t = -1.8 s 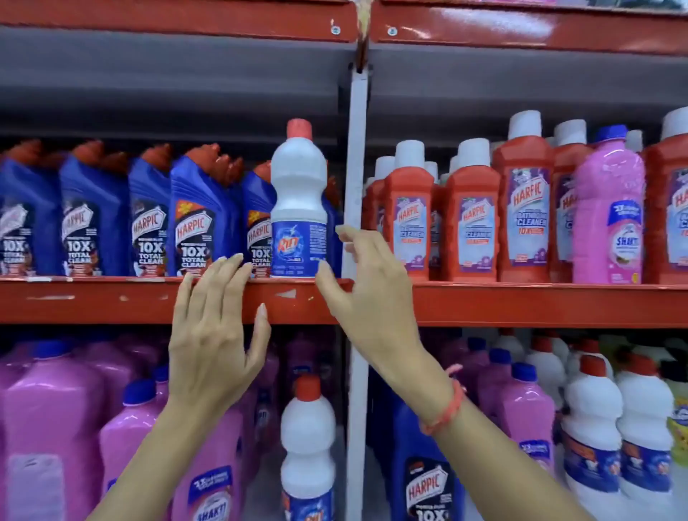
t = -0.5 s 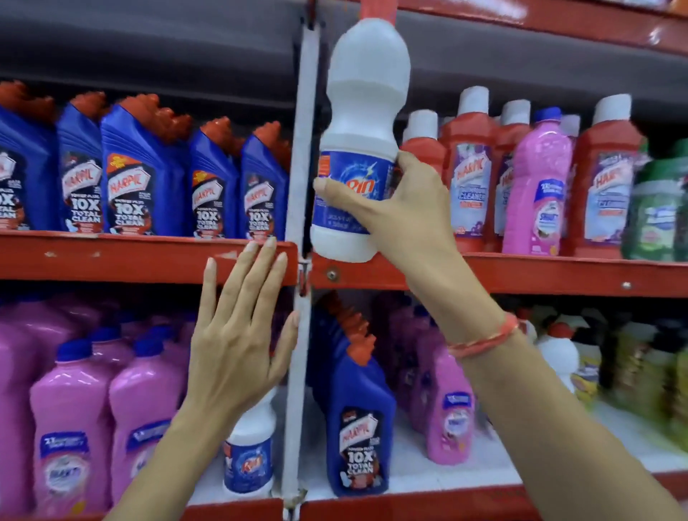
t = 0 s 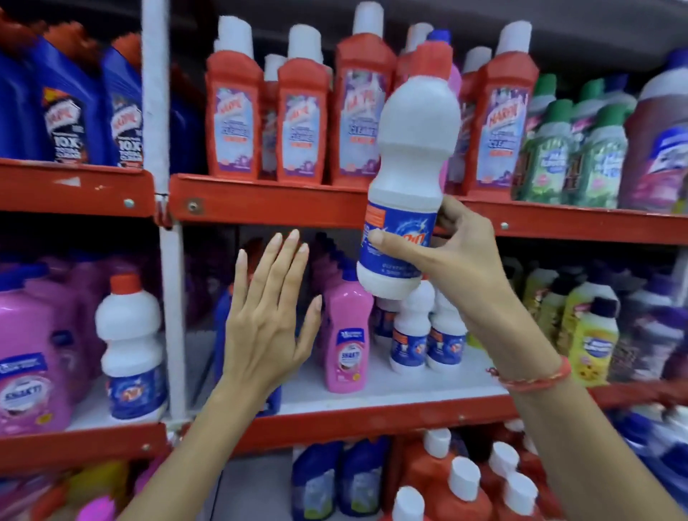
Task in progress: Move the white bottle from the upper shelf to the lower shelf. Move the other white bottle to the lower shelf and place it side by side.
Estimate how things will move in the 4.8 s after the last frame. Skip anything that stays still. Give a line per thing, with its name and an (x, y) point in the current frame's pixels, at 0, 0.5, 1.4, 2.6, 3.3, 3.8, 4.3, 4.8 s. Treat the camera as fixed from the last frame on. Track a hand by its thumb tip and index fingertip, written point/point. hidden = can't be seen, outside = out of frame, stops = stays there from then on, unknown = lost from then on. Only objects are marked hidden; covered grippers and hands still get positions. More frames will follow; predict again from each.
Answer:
white Rin bottle with red cap: (411, 177) (451, 303) (431, 338) (439, 337) stops
white Rin bottle with red cap: (131, 349) (131, 349) (131, 349) (131, 349) (135, 339) (105, 335) (168, 327) (377, 333)
left hand: (312, 290)/(297, 244) (380, 371)/(370, 330) (373, 389)/(362, 351) (111, 402)/(98, 356) (85, 411)/(70, 362) (88, 410)/(72, 363) (123, 419)/(103, 367) (327, 384)/(307, 336)
right hand: (375, 241)/(398, 207) (436, 353)/(450, 313) (425, 383)/(431, 343) (224, 366)/(219, 345) (90, 349)/(162, 325) (63, 337)/(130, 309) (130, 336)/(190, 294) (359, 335)/(383, 299)

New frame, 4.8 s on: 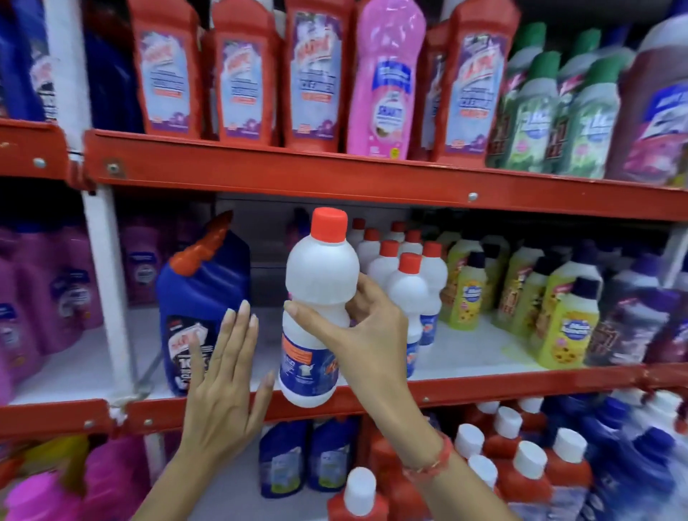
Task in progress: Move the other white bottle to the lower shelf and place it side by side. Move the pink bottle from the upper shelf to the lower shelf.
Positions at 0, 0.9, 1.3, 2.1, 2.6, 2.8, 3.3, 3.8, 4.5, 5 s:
white Rin bottle with red cap: (317, 308) (483, 311) (463, 309) (462, 316) (449, 317) stops
pink Shakti bottle with blue cap: (385, 75) (385, 75) (385, 75) (385, 75) (385, 75) (385, 75) (386, 74) (428, 23) (353, 265) (330, 312)
left hand: (271, 362)/(250, 311) (368, 375)/(344, 335) (370, 377)/(345, 336) (374, 372)/(351, 329) (337, 193)/(335, 145) (306, 146)/(299, 91) (306, 173)/(289, 121) (297, 206)/(284, 149) (284, 344)/(278, 299) (275, 370)/(263, 328)
right hand: (291, 311)/(328, 273) (465, 305)/(486, 285) (445, 299)/(466, 282) (443, 305)/(467, 278) (423, 150)/(442, 128) (368, 112)/(416, 79) (350, 123)/(417, 89) (368, 84)/(459, 42) (312, 316)/(374, 276) (290, 350)/(346, 325)

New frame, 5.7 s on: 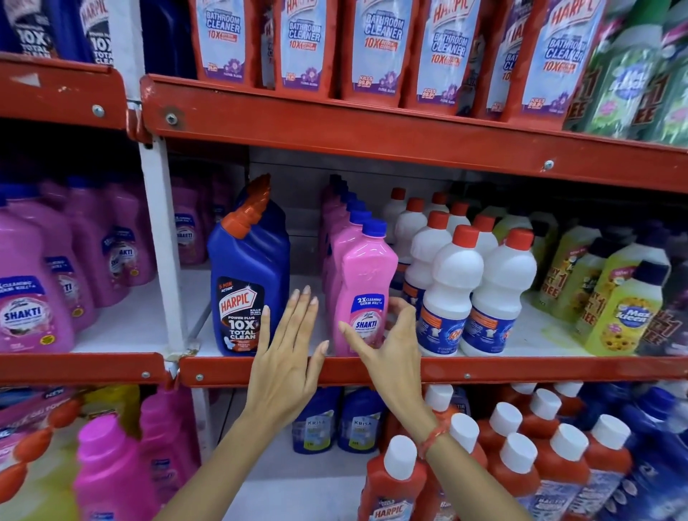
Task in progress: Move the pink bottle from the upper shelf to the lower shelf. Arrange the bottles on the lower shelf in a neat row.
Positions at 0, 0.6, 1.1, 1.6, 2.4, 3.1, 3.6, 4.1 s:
left hand: (325, 338)/(313, 297) (434, 333)/(431, 302) (519, 329)/(496, 310) (529, 310)/(501, 299) (509, 321)/(495, 314) (474, 315)/(472, 311) (457, 312)/(466, 307) (455, 310)/(460, 305)
right hand: (341, 325)/(383, 303) (498, 307)/(487, 314) (544, 293)/(510, 295) (560, 311)/(503, 317) (569, 310)/(529, 323) (485, 298)/(453, 297) (486, 316)/(459, 318) (489, 316)/(457, 327)

